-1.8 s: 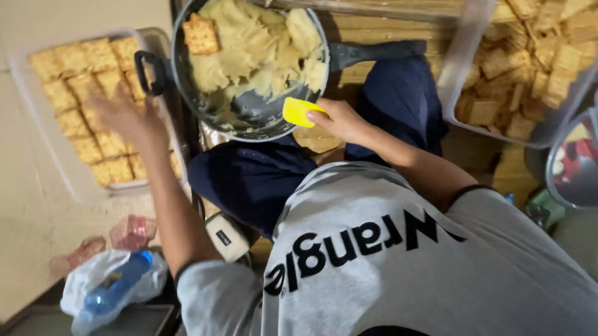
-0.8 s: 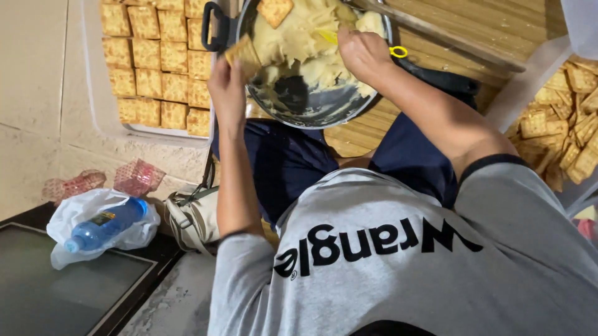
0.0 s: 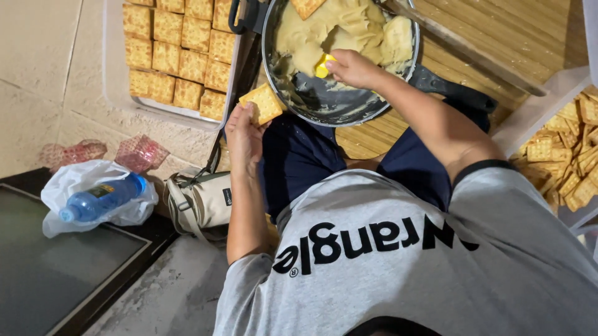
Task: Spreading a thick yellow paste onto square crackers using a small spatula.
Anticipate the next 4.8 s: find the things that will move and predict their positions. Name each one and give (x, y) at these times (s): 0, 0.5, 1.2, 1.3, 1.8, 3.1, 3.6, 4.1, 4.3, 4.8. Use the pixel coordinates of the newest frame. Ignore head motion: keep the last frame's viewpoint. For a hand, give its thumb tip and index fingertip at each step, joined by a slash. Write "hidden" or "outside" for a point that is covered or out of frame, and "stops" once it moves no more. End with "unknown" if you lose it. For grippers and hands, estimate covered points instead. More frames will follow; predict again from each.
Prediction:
small yellow spatula: (326, 65) (345, 70) (358, 93) (364, 93) (359, 80) (347, 79) (352, 75) (360, 63) (344, 73) (346, 86)
square cracker: (263, 104) (308, 89) (318, 105) (319, 105) (303, 78) (301, 93) (310, 92) (303, 94) (285, 91) (246, 86)
square cracker: (307, 5) (307, 5) (307, 5) (307, 5) (307, 5) (307, 5) (307, 5) (307, 5) (307, 5) outside
left hand: (249, 107)/(256, 104) (286, 89)/(299, 82) (307, 97)/(317, 88) (307, 95)/(319, 88) (286, 73)/(294, 56) (276, 89)/(300, 76) (305, 94)/(306, 87) (282, 92)/(296, 91) (234, 84)/(283, 78) (205, 92)/(233, 82)
right hand: (330, 64)/(332, 72) (349, 81)/(345, 66) (383, 110)/(373, 96) (392, 107)/(382, 96) (379, 108)/(375, 90) (373, 97)/(364, 85) (366, 102)/(361, 101) (375, 86)/(372, 73) (362, 84)/(356, 76) outside

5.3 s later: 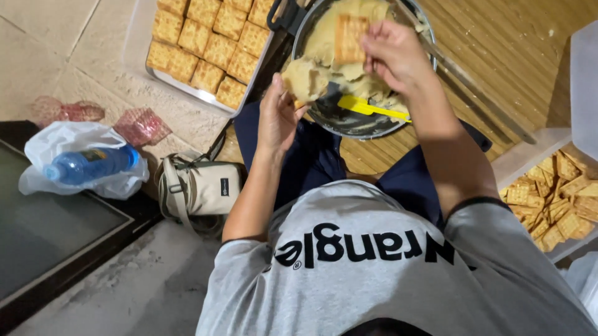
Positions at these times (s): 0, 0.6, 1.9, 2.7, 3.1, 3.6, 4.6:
small yellow spatula: (363, 106) (363, 106) (363, 106) (358, 107) (356, 107) (380, 97) (386, 98)
square cracker: (302, 86) (345, 102) (356, 116) (352, 108) (335, 97) (341, 93) (357, 106)
square cracker: (351, 39) (370, 108) (395, 132) (387, 121) (360, 107) (370, 113) (398, 119)
left hand: (275, 82)/(297, 75) (348, 110)/(338, 91) (357, 123)/(352, 103) (355, 111)/(352, 97) (346, 102)/(335, 89) (347, 104)/(342, 87) (354, 119)/(363, 93)
right hand: (360, 42)/(363, 39) (360, 105)/(371, 91) (371, 125)/(380, 110) (379, 115)/(382, 92) (376, 108)/(376, 106) (396, 113)/(397, 103) (406, 115)/(417, 109)

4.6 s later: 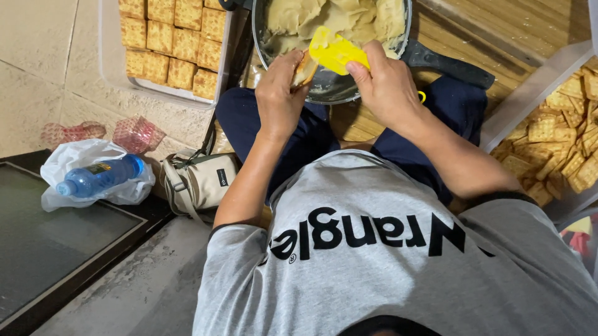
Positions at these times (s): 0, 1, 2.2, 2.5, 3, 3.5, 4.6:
small yellow spatula: (342, 54) (340, 46) (392, 57) (406, 68) (342, 67) (390, 56) (348, 64)
square cracker: (300, 69) (298, 62) (301, 60) (307, 63) (304, 76) (304, 57) (310, 73)
left hand: (305, 84)/(298, 54) (308, 71)/(294, 52) (313, 66)/(298, 53) (322, 76)/(310, 63) (320, 81)/(311, 56) (320, 70)/(305, 52) (326, 80)/(314, 59)
right hand: (354, 67)/(365, 57) (352, 59)/(362, 56) (399, 65)/(409, 64) (415, 74)/(427, 72) (358, 77)/(373, 69) (399, 63)/(408, 62) (361, 75)/(378, 70)

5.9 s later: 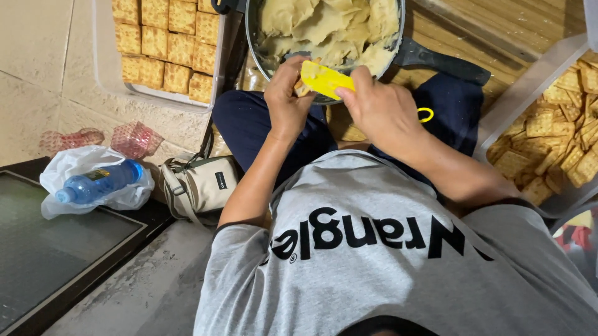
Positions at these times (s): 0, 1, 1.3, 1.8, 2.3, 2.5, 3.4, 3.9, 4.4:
small yellow spatula: (331, 82) (402, 54) (335, 62) (359, 50) (423, 63) (383, 54) (393, 58) (354, 58) (367, 48)
square cracker: (301, 85) (298, 64) (301, 72) (315, 69) (308, 66) (312, 66) (305, 62) (312, 68) (320, 68)
square cracker: (305, 90) (302, 72) (306, 77) (319, 75) (314, 73) (318, 72) (307, 68) (315, 74) (323, 76)
left hand: (320, 86)/(311, 67) (313, 77)/(296, 53) (314, 82)/(307, 57) (326, 78)/(317, 57) (324, 76)/(308, 53) (326, 76)/(315, 56) (321, 72)/(301, 60) (323, 79)/(313, 62) (327, 83)/(316, 59)
right hand: (344, 87)/(366, 83) (411, 65)/(427, 64) (349, 73)/(364, 66) (370, 61)/(383, 56) (426, 68)/(442, 68) (396, 63)/(409, 56) (400, 65)/(411, 70) (367, 68)/(382, 65) (377, 57)/(393, 53)

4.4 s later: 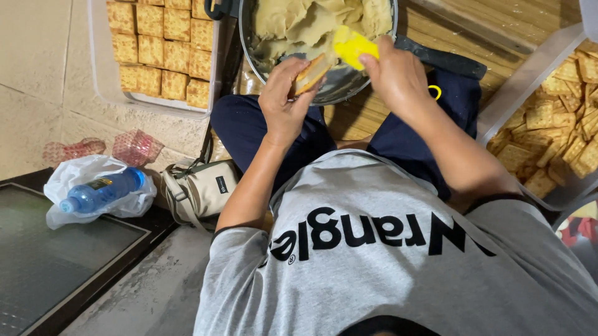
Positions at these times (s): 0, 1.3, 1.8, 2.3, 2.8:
small yellow spatula: (357, 49) (383, 46) (376, 49) (343, 56) (393, 60)
square cracker: (309, 71) (301, 66) (297, 67) (302, 72) (286, 72)
square cracker: (313, 79) (305, 74) (301, 74) (307, 76) (278, 76)
left hand: (317, 86)/(304, 63) (319, 77)/(299, 61) (309, 78)/(295, 61) (315, 83)/(303, 63) (267, 74)/(280, 61)
right hand: (367, 57)/(382, 52) (389, 57)/(402, 59) (388, 61)/(402, 59) (354, 65)/(372, 63) (399, 66)/(410, 71)

